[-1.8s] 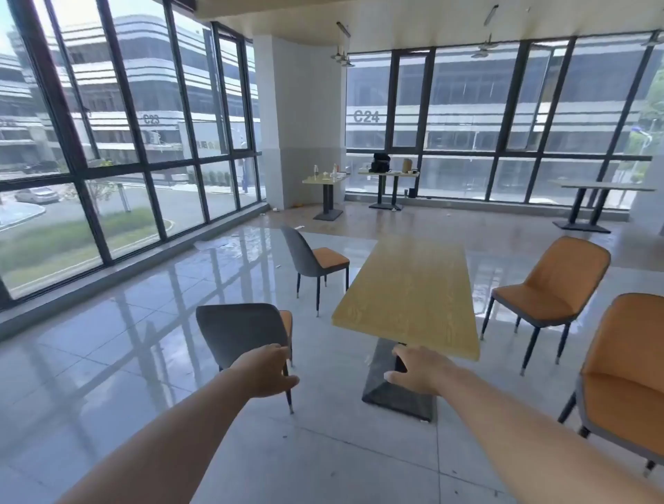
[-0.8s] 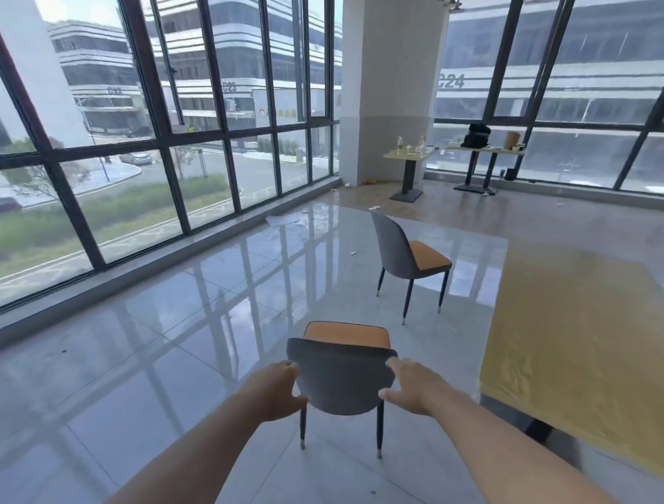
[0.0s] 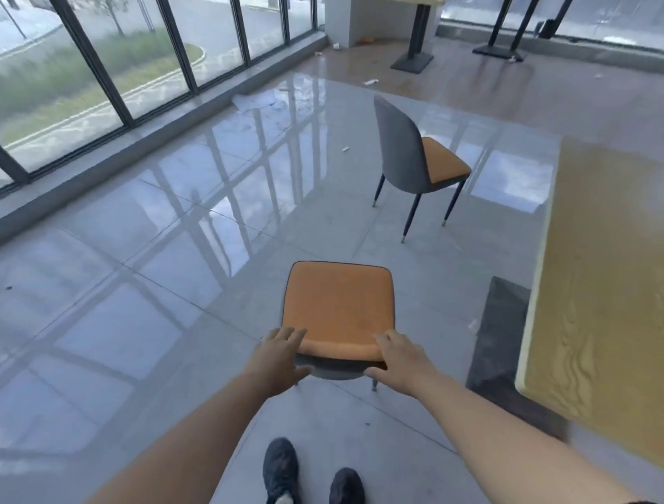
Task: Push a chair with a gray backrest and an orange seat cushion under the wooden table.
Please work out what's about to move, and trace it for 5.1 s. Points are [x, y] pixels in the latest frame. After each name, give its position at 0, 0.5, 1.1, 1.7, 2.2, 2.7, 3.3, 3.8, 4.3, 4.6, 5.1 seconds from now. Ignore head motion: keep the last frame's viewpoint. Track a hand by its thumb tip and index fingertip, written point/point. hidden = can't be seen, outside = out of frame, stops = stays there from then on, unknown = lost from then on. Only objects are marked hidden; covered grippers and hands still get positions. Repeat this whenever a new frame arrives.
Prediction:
gray chair with orange seat: [338, 322] [337, 323] [326, 278] [326, 247] [330, 237] [327, 230] [320, 236] [326, 238] [372, 257] [399, 269] [438, 287]
left hand: [313, 365]/[305, 326] [315, 364]/[304, 340] [270, 275]/[265, 263] [258, 212]/[260, 206] [263, 181]/[269, 182] [264, 163]/[272, 162] [266, 149]/[286, 156] [268, 149]/[285, 154] [319, 163]/[337, 169] [354, 173]/[371, 179] [401, 185]/[415, 192]
right hand: [363, 369]/[375, 335] [354, 369]/[373, 350] [295, 284]/[323, 294] [269, 224]/[294, 242] [269, 196]/[289, 216] [255, 174]/[256, 179] [249, 154]/[247, 169] [256, 164]/[259, 175] [309, 178]/[316, 195] [343, 185]/[351, 205] [389, 199]/[398, 221]

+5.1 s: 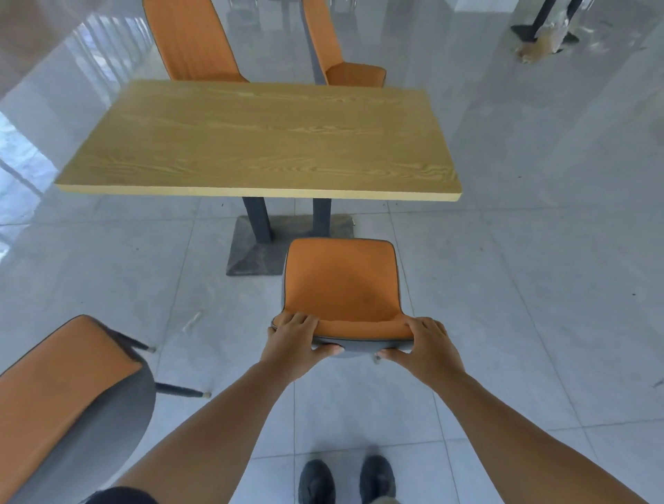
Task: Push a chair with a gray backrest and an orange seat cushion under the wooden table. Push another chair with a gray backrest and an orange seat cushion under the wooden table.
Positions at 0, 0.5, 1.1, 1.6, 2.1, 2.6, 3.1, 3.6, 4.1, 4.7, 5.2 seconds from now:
gray chair with orange seat: [342, 296] [343, 276] [347, 264] [347, 269] [347, 268] [335, 274] stops
gray chair with orange seat: [73, 416] [73, 416] [73, 416] [73, 416] [73, 416] [73, 416] [73, 416] [71, 422] [69, 429] [161, 379] [204, 336]
left hand: [340, 346]/[317, 330] [339, 310]/[317, 295] [353, 285]/[330, 277] [351, 298]/[328, 290] [351, 301]/[328, 288] [196, 379]/[174, 366] outside outside outside outside [93, 431]/[108, 404]
right hand: [380, 350]/[402, 324] [377, 314]/[398, 297] [388, 289]/[407, 275] [387, 301]/[404, 282] [392, 304]/[407, 286] [252, 337]/[253, 312] outside/[37, 488] outside/[41, 460] outside/[56, 466] outside/[150, 477] [145, 424]/[200, 401]

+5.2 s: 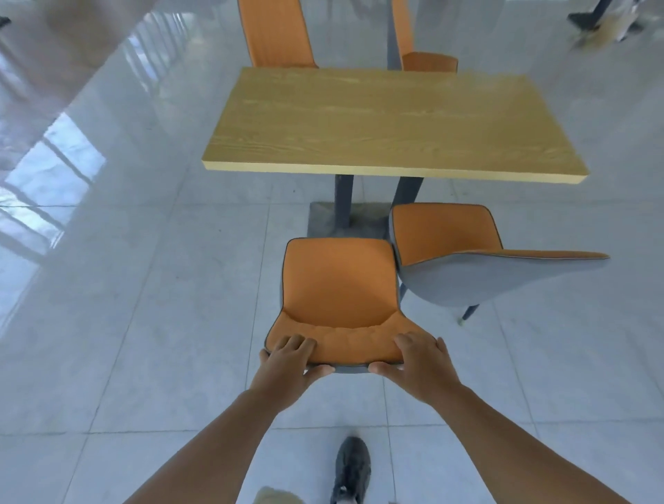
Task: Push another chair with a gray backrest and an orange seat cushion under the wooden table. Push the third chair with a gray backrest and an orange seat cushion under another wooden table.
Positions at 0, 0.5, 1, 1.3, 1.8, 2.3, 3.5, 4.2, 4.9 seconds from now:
gray chair with orange seat: [340, 303] [340, 279] [337, 253] [338, 255] [340, 255] [338, 254] [327, 257] stops
left hand: [331, 365]/[314, 349] [329, 323]/[311, 313] [323, 273]/[307, 268] [326, 278]/[310, 272] [332, 280]/[314, 274] [331, 280]/[308, 272] [183, 287]/[172, 270] [56, 203]/[53, 198] [90, 76]/[89, 75]
right hand: [370, 363]/[394, 351] [367, 319]/[387, 305] [357, 269]/[377, 266] [361, 275]/[379, 266] [367, 275]/[383, 264] [364, 277]/[387, 266] [241, 260]/[256, 250] [116, 178]/[132, 167] [129, 69]/[145, 67]

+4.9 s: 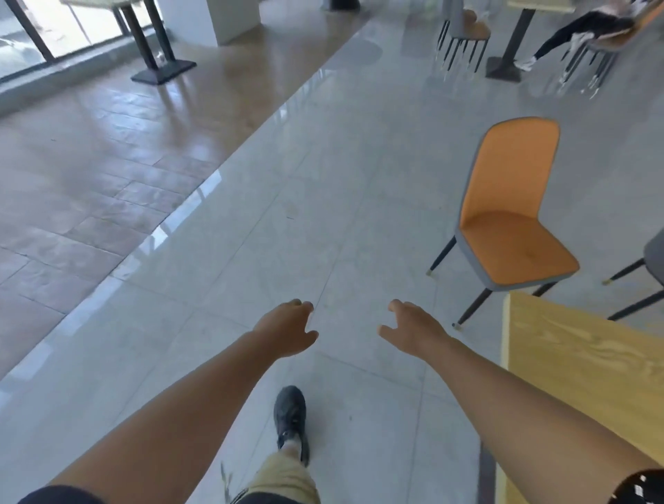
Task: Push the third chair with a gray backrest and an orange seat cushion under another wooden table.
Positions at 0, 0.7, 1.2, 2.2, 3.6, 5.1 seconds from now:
gray chair with orange seat: [514, 216] [514, 216] [514, 216] [513, 210] [538, 218] [552, 219]
left hand: [315, 330]/[308, 310] [374, 158]/[375, 154] [426, 110]/[430, 110] [524, 109]/[535, 116] [579, 123]/[585, 144] [605, 123]/[610, 149]
right hand: [378, 326]/[392, 307] [408, 167]/[422, 170] [450, 120]/[463, 126] [514, 120]/[521, 136] [562, 120]/[540, 133] [588, 119]/[561, 140]

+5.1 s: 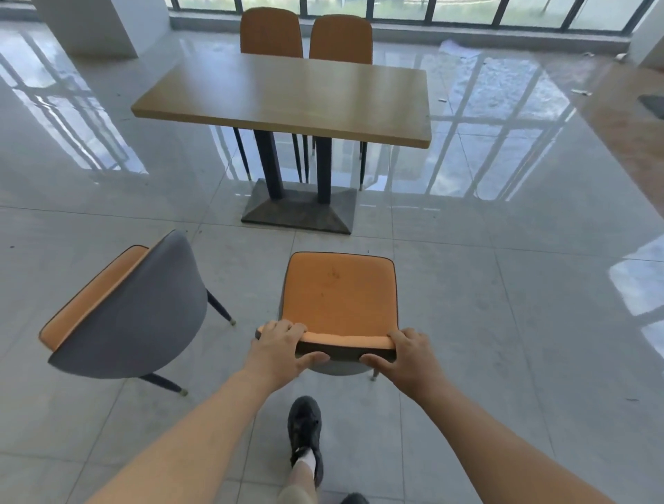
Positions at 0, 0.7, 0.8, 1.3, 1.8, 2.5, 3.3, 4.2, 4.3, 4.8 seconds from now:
gray chair with orange seat: [339, 312] [334, 258] [335, 259] [338, 264] [336, 237] [337, 209] [329, 199] [325, 197] [325, 197] [322, 204]
left hand: [326, 352]/[304, 331] [327, 253]/[309, 251] [329, 257]/[310, 255] [332, 277]/[314, 268] [322, 237]/[308, 230] [323, 193]/[312, 189] [310, 174]/[296, 185] [306, 171]/[294, 174] [306, 172]/[294, 173] [304, 187]/[284, 168]
right hand: [363, 354]/[386, 346] [360, 259]/[382, 258] [362, 261]/[383, 261] [362, 280]/[383, 272] [351, 239]/[372, 235] [349, 197]/[369, 196] [334, 183]/[353, 188] [328, 171]/[347, 182] [328, 169]/[347, 181] [325, 184]/[345, 172]

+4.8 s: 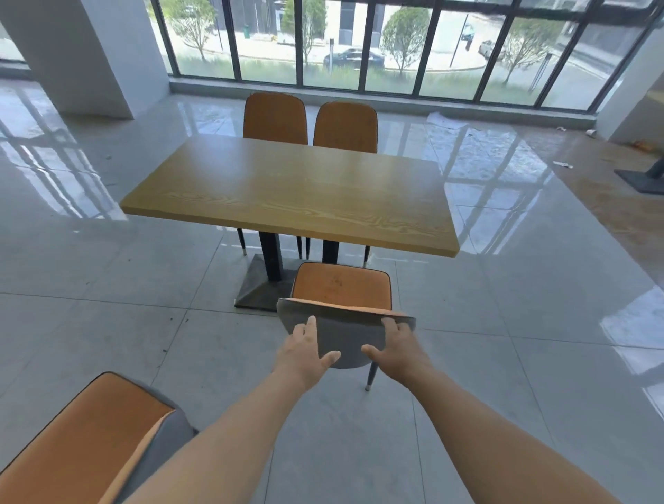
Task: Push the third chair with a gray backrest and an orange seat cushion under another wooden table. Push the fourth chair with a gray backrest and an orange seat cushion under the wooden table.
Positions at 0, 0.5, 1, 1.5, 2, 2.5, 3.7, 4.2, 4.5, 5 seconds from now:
gray chair with orange seat: [99, 442] [99, 442] [99, 442] outside outside outside outside outside outside [34, 430]
left hand: [337, 350]/[309, 317] [288, 418]/[269, 392] outside outside outside outside outside outside outside outside/[12, 462]
right hand: [363, 344]/[384, 321] [346, 412]/[355, 376] [186, 503]/[192, 452] outside/[115, 476] outside/[138, 476] outside outside/[5, 492] outside outside/[11, 494] outside/[86, 497]

